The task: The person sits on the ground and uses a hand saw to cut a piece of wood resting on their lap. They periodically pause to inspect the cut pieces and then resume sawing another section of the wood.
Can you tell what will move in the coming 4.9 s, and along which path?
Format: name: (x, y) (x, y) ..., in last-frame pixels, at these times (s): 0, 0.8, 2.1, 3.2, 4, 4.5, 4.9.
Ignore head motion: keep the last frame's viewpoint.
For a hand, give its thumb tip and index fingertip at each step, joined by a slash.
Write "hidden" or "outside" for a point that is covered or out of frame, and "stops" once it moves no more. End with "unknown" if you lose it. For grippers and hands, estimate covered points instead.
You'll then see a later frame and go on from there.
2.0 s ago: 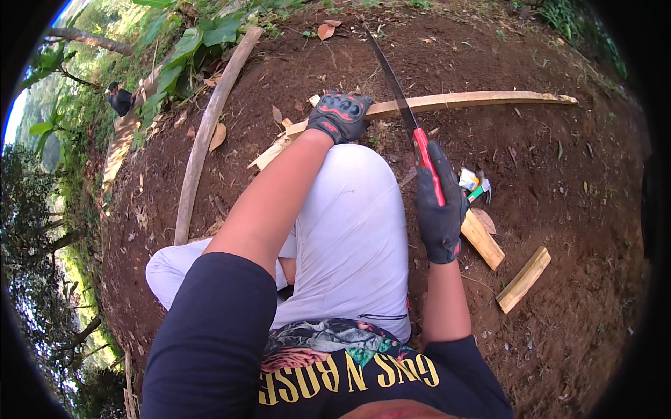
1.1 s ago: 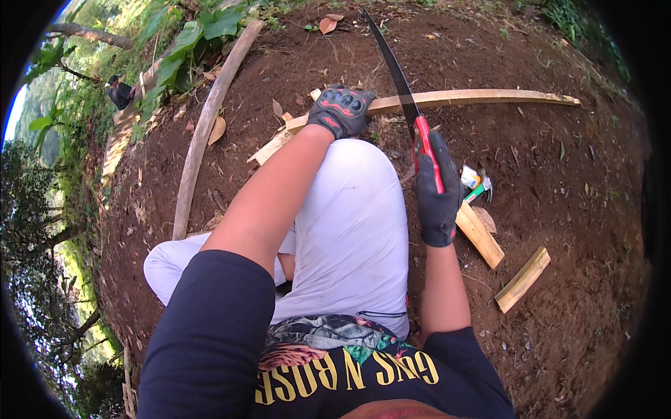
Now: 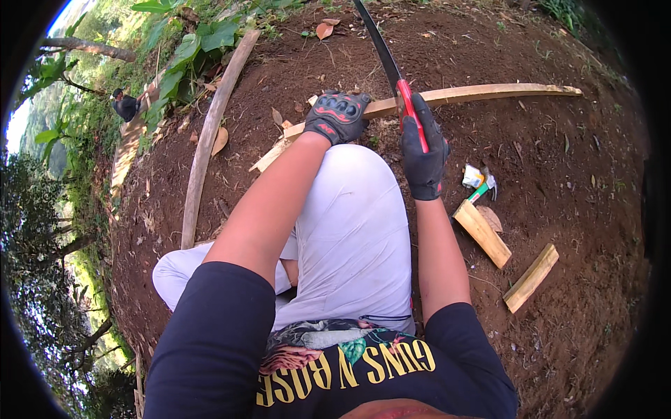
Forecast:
hand saw with red handle: (395, 78) (398, 90) (405, 102) (444, 181) (416, 146) (401, 103) (402, 101)
right hand: (408, 124)/(416, 102) (409, 138)/(419, 111) (421, 148)/(430, 123) (468, 230)/(477, 197) (427, 197)/(438, 171) (415, 151)/(424, 124) (411, 152)/(420, 126)

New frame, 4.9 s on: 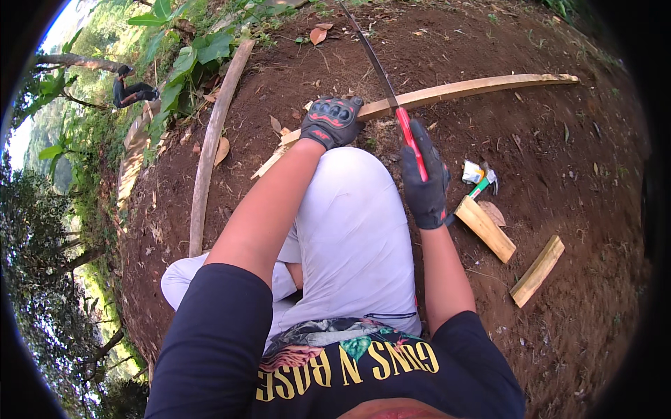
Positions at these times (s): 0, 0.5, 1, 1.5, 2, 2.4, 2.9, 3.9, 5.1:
hand saw with red handle: (393, 102) (407, 142) (397, 108) (414, 176) (403, 137) (390, 96) (431, 212) (444, 159) (403, 117)
left hand: (359, 122)/(352, 109) (358, 124)/(351, 109) (358, 125)/(351, 110) (361, 123)/(352, 108) (357, 122)/(349, 110) (362, 122)/(353, 109) (363, 121)/(353, 94) (358, 115)/(349, 96) (357, 111)/(354, 101)
right hand: (406, 151)/(413, 124) (417, 193)/(428, 166) (401, 159)/(414, 131) (413, 236)/(427, 209) (411, 190)/(422, 160) (398, 145)/(409, 118) (435, 272)/(450, 246) (446, 225)/(466, 194) (417, 163)/(424, 139)

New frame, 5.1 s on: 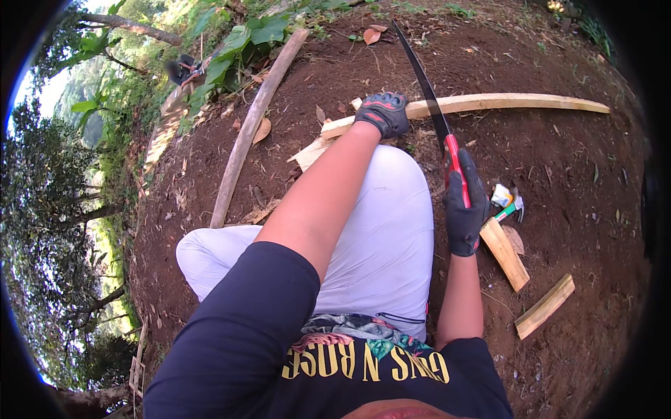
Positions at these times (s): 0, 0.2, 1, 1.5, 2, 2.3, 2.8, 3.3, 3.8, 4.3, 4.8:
hand saw with red handle: (441, 128) (448, 181) (419, 74) (421, 87) (450, 188) (435, 144) (436, 131) (433, 118) (443, 184) (425, 85) (455, 198)
long wooden plank: (463, 103) (459, 98) (460, 97) (455, 96) (455, 93) (451, 92) (455, 93) (460, 93) (457, 93) (462, 95) (460, 98)
right hand: (449, 174)/(458, 152) (458, 231)/(467, 209) (435, 111)/(442, 89) (437, 129)/(443, 107) (457, 239)/(468, 217) (447, 195)/(455, 172) (447, 179)/(454, 157) (443, 168)/(451, 144) (448, 235)/(457, 214) (440, 128)/(447, 106) (459, 258)/(471, 231)

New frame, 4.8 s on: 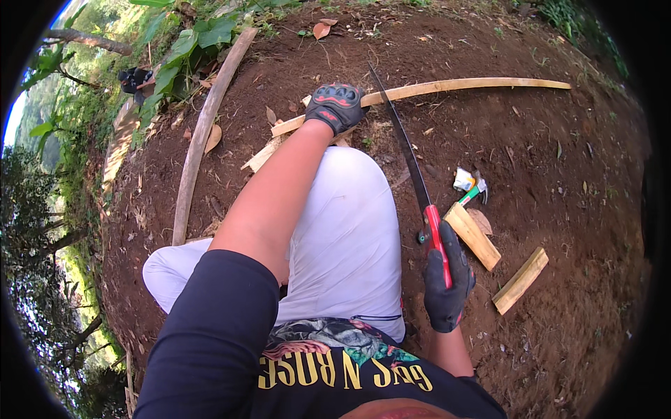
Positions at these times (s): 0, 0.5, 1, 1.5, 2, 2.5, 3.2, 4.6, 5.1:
hand saw with red handle: (421, 192) (392, 108) (416, 168) (382, 83) (422, 190) (384, 81) (420, 185) (401, 176) (383, 84)
long wooden plank: (421, 89) (418, 92) (420, 93) (427, 94) (423, 93) (428, 93) (421, 91) (410, 79) (411, 81)
left hand: (365, 108)/(356, 102) (358, 110)/(359, 100) (356, 110)/(359, 100) (360, 110)/(363, 99) (356, 112)/(357, 100) (360, 110)/(360, 100) (361, 112)/(357, 99) (365, 108)/(342, 84) (367, 108)/(344, 85)
right hand: (431, 250)/(440, 223) (416, 142)/(421, 119) (434, 221)/(441, 193) (398, 107)/(403, 90) (434, 247)/(442, 218) (399, 106)/(403, 89) (428, 241)/(436, 218) (410, 225)/(415, 203) (398, 121)/(404, 98)

